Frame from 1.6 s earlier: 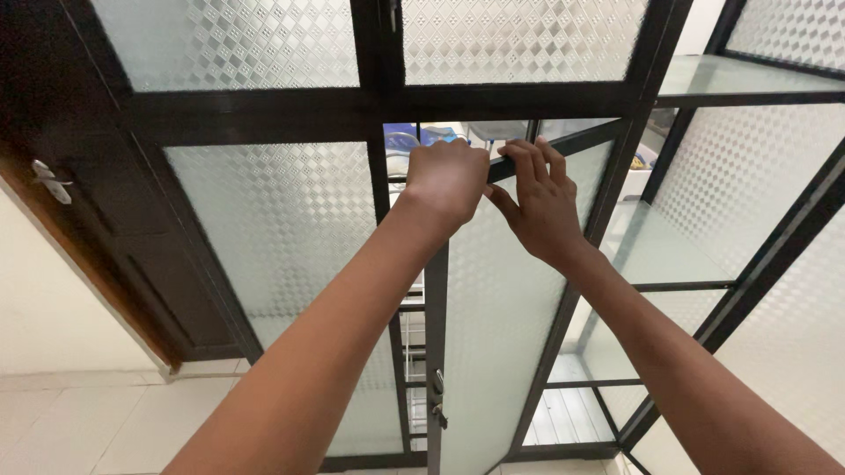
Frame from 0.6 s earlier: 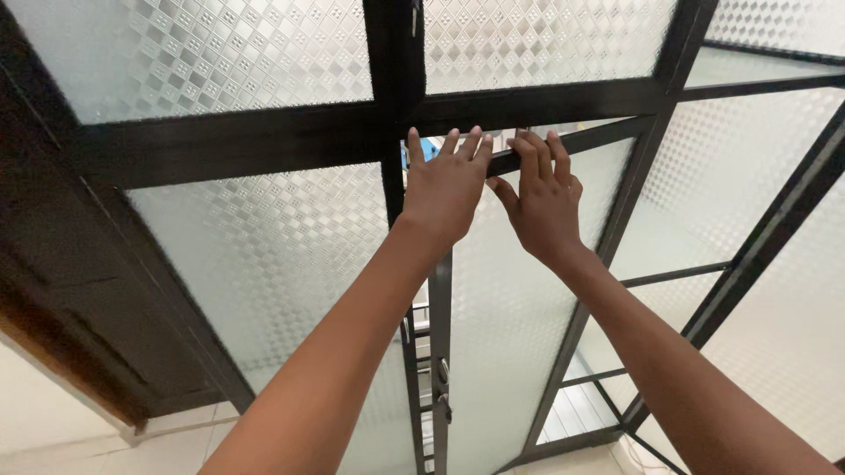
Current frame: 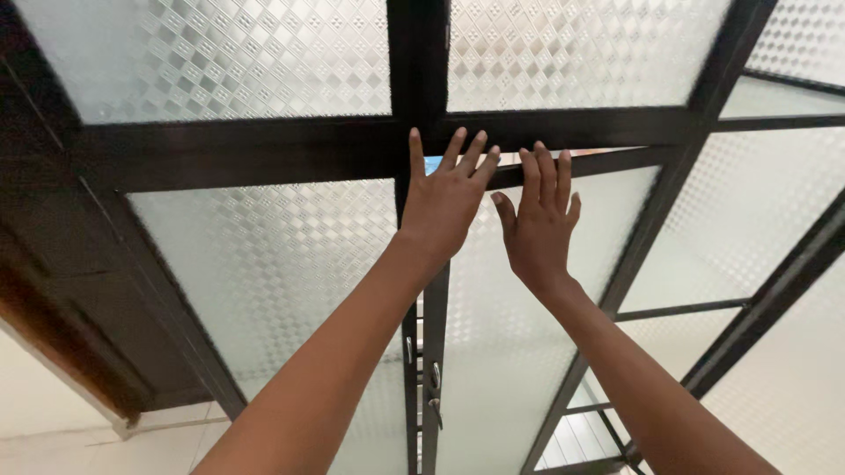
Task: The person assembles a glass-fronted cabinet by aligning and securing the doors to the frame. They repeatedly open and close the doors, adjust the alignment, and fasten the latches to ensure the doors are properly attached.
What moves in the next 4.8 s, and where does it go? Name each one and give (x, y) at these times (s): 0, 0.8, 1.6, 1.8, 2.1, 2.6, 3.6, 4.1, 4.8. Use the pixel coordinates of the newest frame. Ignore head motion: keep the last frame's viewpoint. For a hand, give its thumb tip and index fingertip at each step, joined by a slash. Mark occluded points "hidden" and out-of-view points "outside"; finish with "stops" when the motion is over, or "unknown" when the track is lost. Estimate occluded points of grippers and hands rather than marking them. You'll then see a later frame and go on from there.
short frosted glass cabinet door: (526, 330) (516, 305) (512, 312) (507, 309) (508, 307) (512, 304) (496, 286) (493, 291) (489, 297)
bunch of cabinet keys: (436, 412) (436, 412) (436, 412) (436, 412) (436, 412) (436, 412) (427, 379) (415, 386) (412, 385)
left hand: (451, 196)/(494, 147) (465, 189)/(400, 97) (430, 199)/(442, 156) (446, 256)/(434, 198) (427, 297)/(433, 219) (422, 278)/(439, 235) (410, 294)/(448, 248) (409, 292)/(447, 250) (397, 282)/(446, 252)
right hand: (494, 194)/(524, 154) (441, 176)/(458, 127) (430, 207)/(453, 158) (424, 215)/(450, 162) (416, 254)/(446, 205) (415, 280)/(452, 236) (424, 365)/(422, 379) (419, 367)/(405, 382) (414, 364)/(411, 387)

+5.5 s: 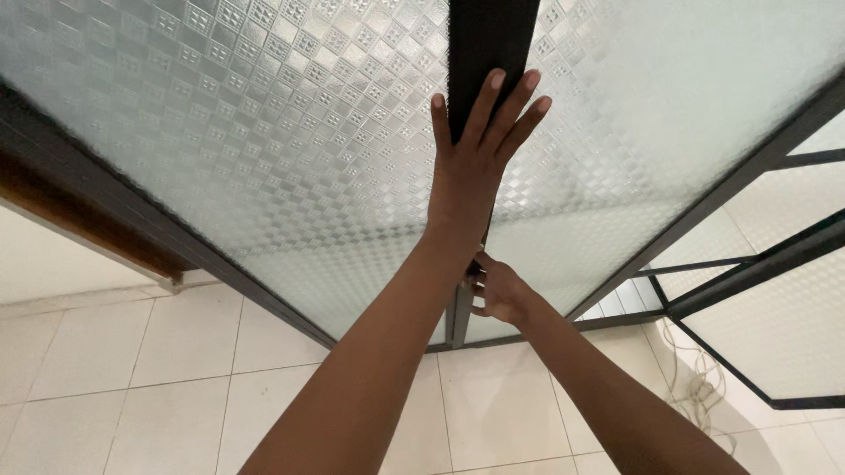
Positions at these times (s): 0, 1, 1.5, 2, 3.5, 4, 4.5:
short frosted glass cabinet door: (607, 161) (605, 155) (603, 155) (605, 153) (626, 162) (629, 151) (635, 149)
bunch of cabinet keys: (474, 270) (479, 263) (479, 264) (477, 270) (492, 273) (487, 273) (486, 261)
left hand: (471, 153)/(550, 97) (469, 163)/(547, 100) (472, 158)/(547, 99) (475, 159)/(548, 108) (481, 177)/(559, 120) (481, 177)/(560, 125) (483, 177)/(558, 130)

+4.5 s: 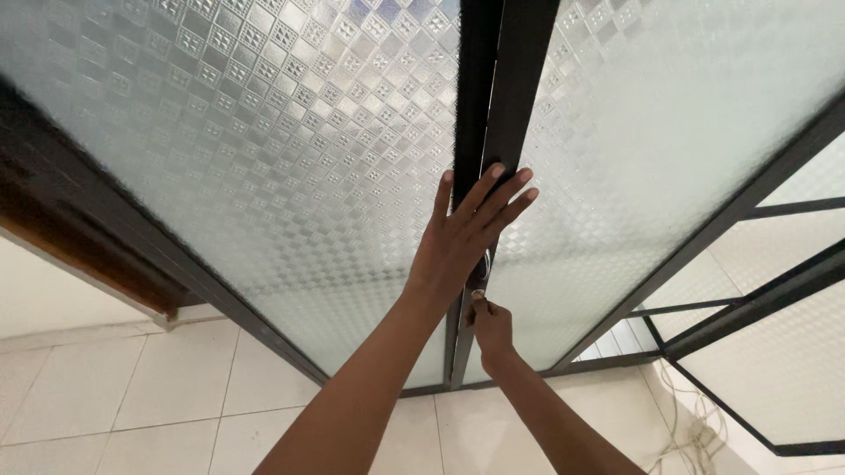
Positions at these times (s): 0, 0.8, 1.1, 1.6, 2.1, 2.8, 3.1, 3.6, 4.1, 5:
short frosted glass cabinet door: (607, 205) (592, 220) (590, 218) (592, 229) (599, 227) (604, 228) (610, 228) stops
bunch of cabinet keys: (477, 303) (472, 298) (468, 299) (470, 310) (473, 300) (479, 319) stops
left hand: (471, 226)/(538, 187) (472, 219)/(535, 176) (465, 230)/(524, 189) (466, 218)/(449, 206) (473, 219)/(471, 225) (483, 217)/(453, 231) (484, 219)/(456, 229) (485, 222)/(453, 233) (482, 231)/(453, 244) (480, 239)/(463, 254)
right hand: (474, 292)/(470, 318) (488, 304)/(480, 309) (488, 318)/(481, 322) (463, 315)/(486, 321) (470, 295)/(480, 318) (472, 291)/(473, 305) (476, 294)/(477, 306) (474, 292)/(471, 308) (474, 295)/(471, 313) (482, 296)/(475, 309)

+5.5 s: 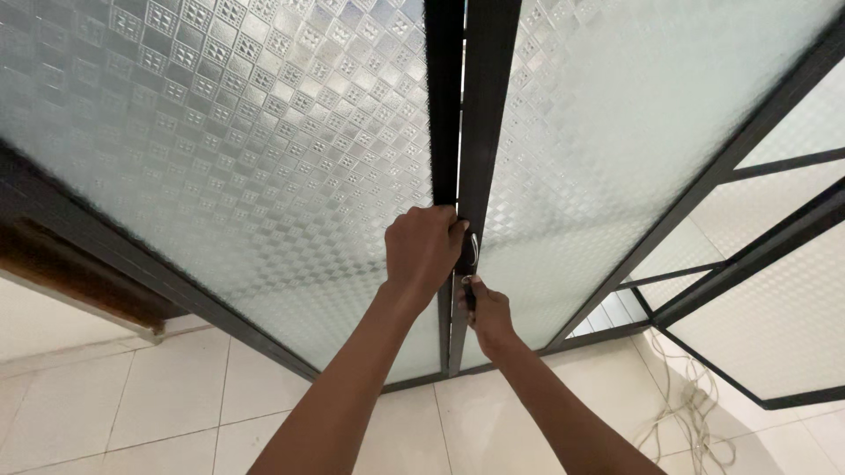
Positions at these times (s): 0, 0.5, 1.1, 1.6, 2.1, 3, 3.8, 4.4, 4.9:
short frosted glass cabinet door: (588, 191) (584, 190) (577, 196) (558, 185) stops
left hand: (464, 220)/(450, 236) (464, 216)/(444, 228) (464, 218)/(441, 238) (453, 245)/(449, 254) (634, 210)/(620, 199) outside outside outside outside
right hand: (477, 279)/(464, 291) (468, 275)/(463, 285) (461, 271)/(459, 293) (478, 265)/(481, 274) (730, 210)/(710, 219) outside outside outside outside

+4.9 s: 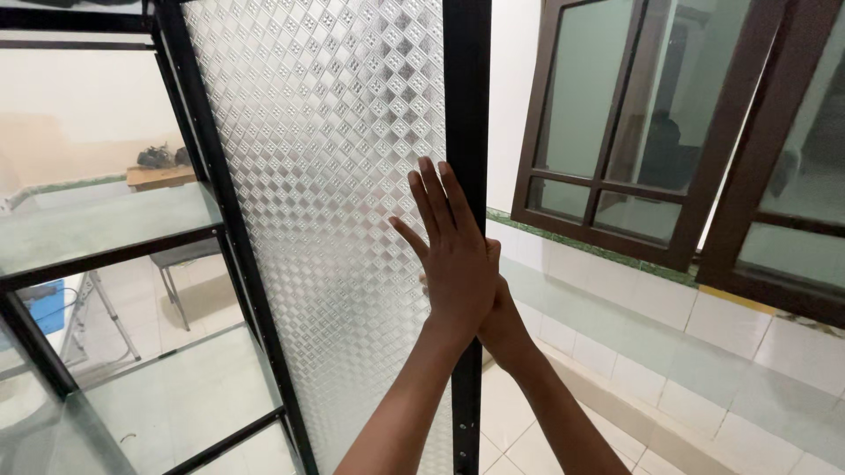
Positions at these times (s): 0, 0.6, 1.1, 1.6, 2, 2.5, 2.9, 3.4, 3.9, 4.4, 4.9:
tall frosted glass cabinet door: (357, 251) (357, 251) (357, 251) (357, 251) (357, 251) (220, 314) (136, 337) (131, 348) (150, 353) (148, 352) (150, 333)
left hand: (488, 240)/(438, 169) (450, 250)/(393, 176) (417, 285)/(339, 194) (327, 320)/(232, 217) (214, 343)/(86, 238) (45, 401)/outside outside outside outside outside outside
right hand: (441, 294)/(435, 275) (409, 314)/(401, 300) (378, 350)/(378, 353) (281, 397)/(305, 397) (198, 417)/(220, 429) outside outside outside outside outside outside

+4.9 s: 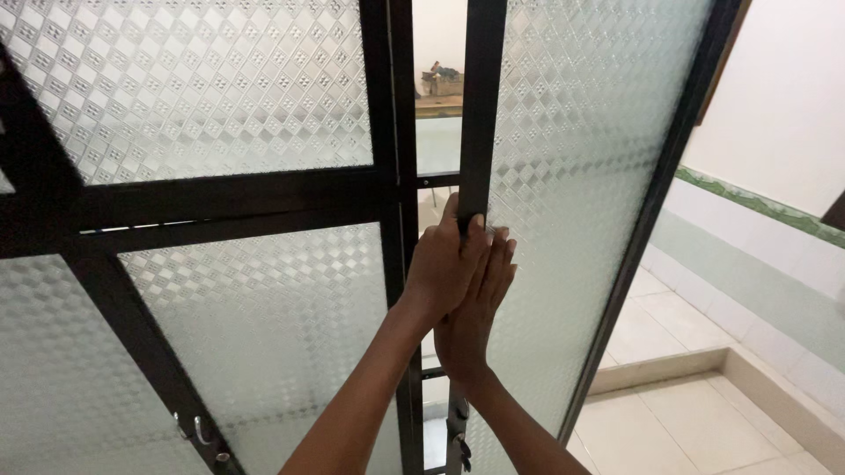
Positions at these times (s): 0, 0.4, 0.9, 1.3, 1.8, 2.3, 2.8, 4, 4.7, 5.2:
bunch of black-headed keys: (463, 454) (463, 454) (463, 454) (463, 454) (463, 454) (463, 454) (463, 454) (463, 454) (447, 384) (446, 382)
left hand: (481, 222)/(473, 213) (474, 210)/(466, 208) (475, 201)/(445, 161) (457, 222)/(455, 155) (455, 222)/(450, 164) (450, 227)/(444, 170) (437, 258)/(438, 173) (447, 289)/(466, 227) (413, 282)/(469, 232) (420, 284)/(470, 232)
right hand: (428, 278)/(489, 240) (425, 268)/(482, 232) (429, 254)/(484, 219) (436, 255)/(470, 214) (447, 262)/(464, 225) (443, 266)/(461, 229) (439, 271)/(457, 234) (455, 326)/(461, 291) (452, 365)/(441, 381) (445, 363)/(440, 377)

